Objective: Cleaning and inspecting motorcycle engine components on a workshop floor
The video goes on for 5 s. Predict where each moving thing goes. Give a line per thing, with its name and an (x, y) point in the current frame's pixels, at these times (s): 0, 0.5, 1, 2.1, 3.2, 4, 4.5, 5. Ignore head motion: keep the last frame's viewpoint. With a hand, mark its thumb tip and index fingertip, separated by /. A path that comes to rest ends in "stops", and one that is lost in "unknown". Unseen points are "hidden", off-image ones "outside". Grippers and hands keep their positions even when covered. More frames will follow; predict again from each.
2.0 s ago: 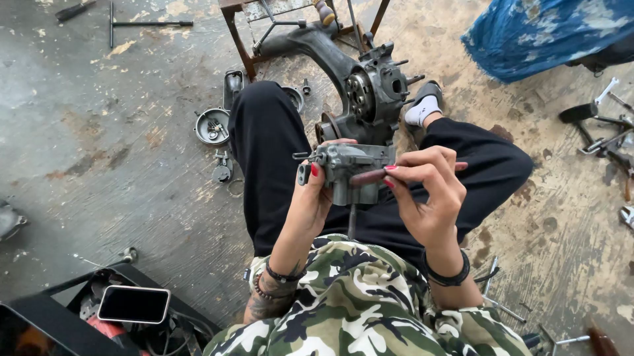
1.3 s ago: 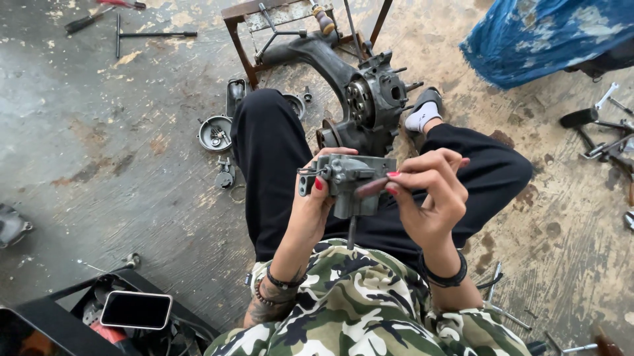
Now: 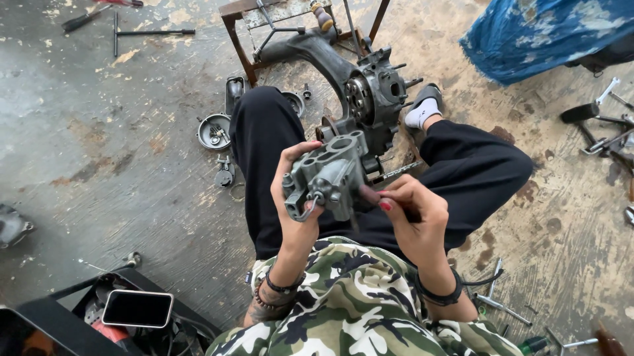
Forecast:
grey metal carburetor: (329, 176) (319, 173) (329, 177) (341, 179) (337, 181) (327, 184) (328, 184) (337, 192)
reddish-brown handled brush: (381, 200) (376, 200) (376, 200) (400, 207) (376, 200) (376, 209) (381, 200) (387, 195)
left hand: (311, 205)/(312, 139) (309, 210)/(302, 142) (316, 217)/(311, 147) (354, 220)/(328, 149) (321, 217)/(325, 147) (283, 207)/(320, 145) (292, 210)/(321, 146) (301, 221)/(331, 155)
right hand: (383, 194)/(384, 200) (379, 197)/(381, 201) (377, 193)/(377, 197) (371, 209)/(383, 214) (376, 201)/(382, 199) (374, 211)/(374, 204) (382, 200)/(385, 195) (390, 198)/(390, 192)

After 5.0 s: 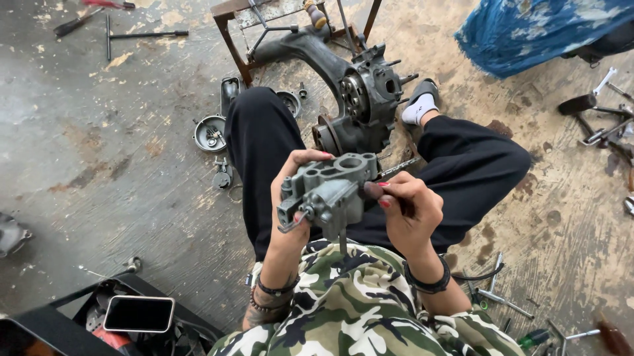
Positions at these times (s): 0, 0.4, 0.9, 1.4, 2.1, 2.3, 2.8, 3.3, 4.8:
grey metal carburetor: (329, 192) (325, 189) (328, 194) (340, 209) (352, 229) (356, 232) (355, 222) (362, 206) (367, 223)
reddish-brown handled brush: (380, 193) (375, 201) (378, 201) (400, 213) (406, 228) (415, 205) (405, 250) (417, 210) (419, 222)
left hand: (292, 222)/(323, 155) (287, 219)/(317, 154) (299, 230)/(321, 160) (350, 261)/(327, 185) (350, 273)/(340, 206) (356, 276)/(345, 211) (357, 264)/(344, 202) (373, 247)/(358, 192) (366, 278)/(344, 194)
right hand: (383, 196)/(384, 190) (377, 203)/(379, 196) (380, 204)/(382, 197) (402, 217)/(401, 205) (398, 235)/(403, 222) (418, 208)/(418, 198) (402, 254)/(406, 242) (405, 225)/(417, 205) (422, 245)/(419, 212)

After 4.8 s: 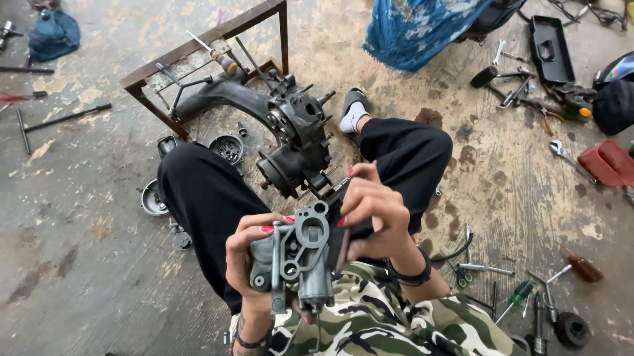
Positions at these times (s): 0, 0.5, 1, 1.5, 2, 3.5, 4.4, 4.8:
grey metal carburetor: (295, 255) (291, 259) (287, 254) (285, 253) (285, 258) (278, 260) (283, 261) (259, 274)
reddish-brown handled brush: (346, 237) (343, 246) (338, 217) (333, 258) (335, 213) (335, 240) (343, 220) (328, 240)
left hand: (305, 309)/(270, 232) (294, 314)/(266, 235) (296, 318)/(261, 233) (290, 314)/(259, 235) (291, 324)/(261, 237) (293, 288)/(262, 242) (288, 315)/(259, 243) (255, 345)/(235, 245)
right hand: (350, 259)/(346, 227) (350, 271)/(344, 234) (339, 231)/(340, 207) (338, 273)/(337, 245) (335, 215)/(340, 207) (336, 252)/(337, 233) (343, 229)/(346, 211) (329, 248)/(329, 234)

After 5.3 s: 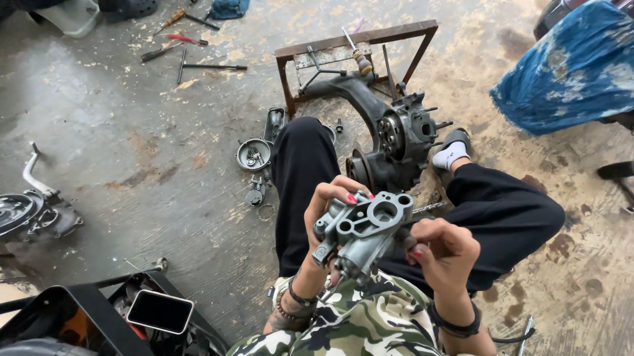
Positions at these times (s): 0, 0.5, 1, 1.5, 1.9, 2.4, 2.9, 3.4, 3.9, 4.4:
grey metal carburetor: (363, 232) (366, 231) (363, 231) (365, 232) (361, 231) (361, 232) (341, 197) (351, 178) (397, 189) (341, 179)
reddish-brown handled brush: (413, 244) (405, 258) (418, 236) (395, 262) (406, 249) (407, 244) (392, 236) (391, 206) (461, 223) (408, 202)
left hand: (341, 228)/(350, 204) (338, 253)/(351, 206) (336, 276)/(351, 206) (333, 275)/(352, 205) (334, 277)/(348, 204) (330, 278)/(349, 204) (295, 217)/(327, 162) (318, 206)/(338, 152) (364, 261)/(378, 165) (345, 233)/(369, 143)
right hand: (415, 247)/(416, 241) (405, 262)/(418, 259) (421, 237)/(426, 236) (386, 269)/(395, 262) (397, 251)/(406, 250) (398, 249)/(411, 241) (384, 244)/(388, 230) (344, 233)/(378, 169) (394, 215)/(429, 175) (399, 217)/(411, 178)

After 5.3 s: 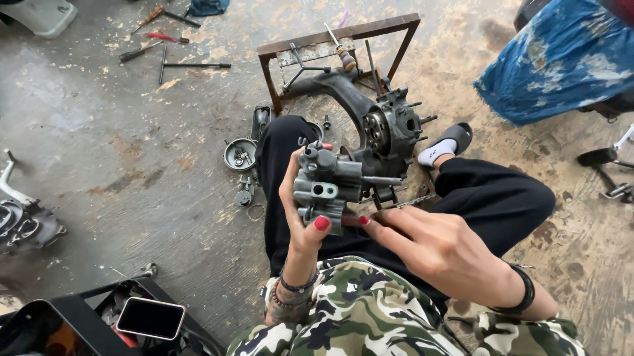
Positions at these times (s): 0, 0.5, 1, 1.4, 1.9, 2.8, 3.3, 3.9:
grey metal carburetor: (325, 188) (341, 205) (318, 201) (333, 221) (328, 210) (335, 214) (326, 221) (317, 217)
reddish-brown handled brush: (362, 220) (386, 234) (388, 221) (365, 223) (391, 221) (379, 227) (366, 228) (377, 224)
left hand: (325, 219)/(318, 147) (350, 257)/(339, 167) (315, 240)/(320, 167) (337, 267)/(335, 185) (332, 247)/(330, 177) (337, 258)/(333, 176) (328, 262)/(332, 184) (319, 254)/(324, 181)
right hand: (388, 233)/(369, 221) (388, 226)/(379, 232) (410, 228)/(403, 217) (394, 229)/(384, 220) (430, 237)/(410, 220) (438, 230)/(393, 216) (415, 234)/(379, 222) (423, 236)/(392, 216)

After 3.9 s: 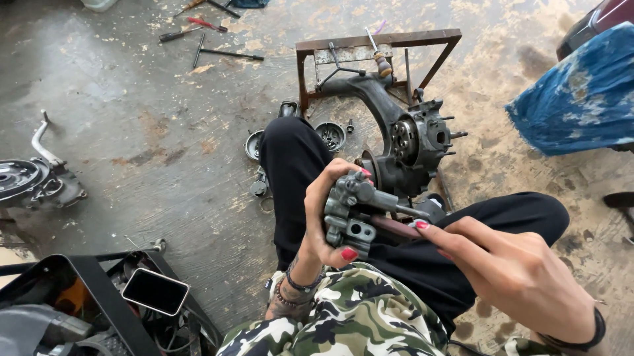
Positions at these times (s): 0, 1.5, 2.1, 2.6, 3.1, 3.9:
grey metal carburetor: (353, 213) (350, 210) (381, 202) (388, 226) stops
reddish-brown handled brush: (406, 230) (399, 227) (428, 205) (435, 227) (441, 206) (443, 214)
left hand: (353, 250)/(362, 179) (351, 244)/(354, 176) (394, 251)/(377, 162) (370, 277)/(407, 191) (369, 282)/(394, 189) (373, 283)/(393, 188)
right hand: (453, 249)/(425, 224) (452, 243)/(419, 227) (465, 205)/(444, 202) (431, 226)/(451, 211) (438, 206)/(461, 195) (438, 215)/(461, 200)

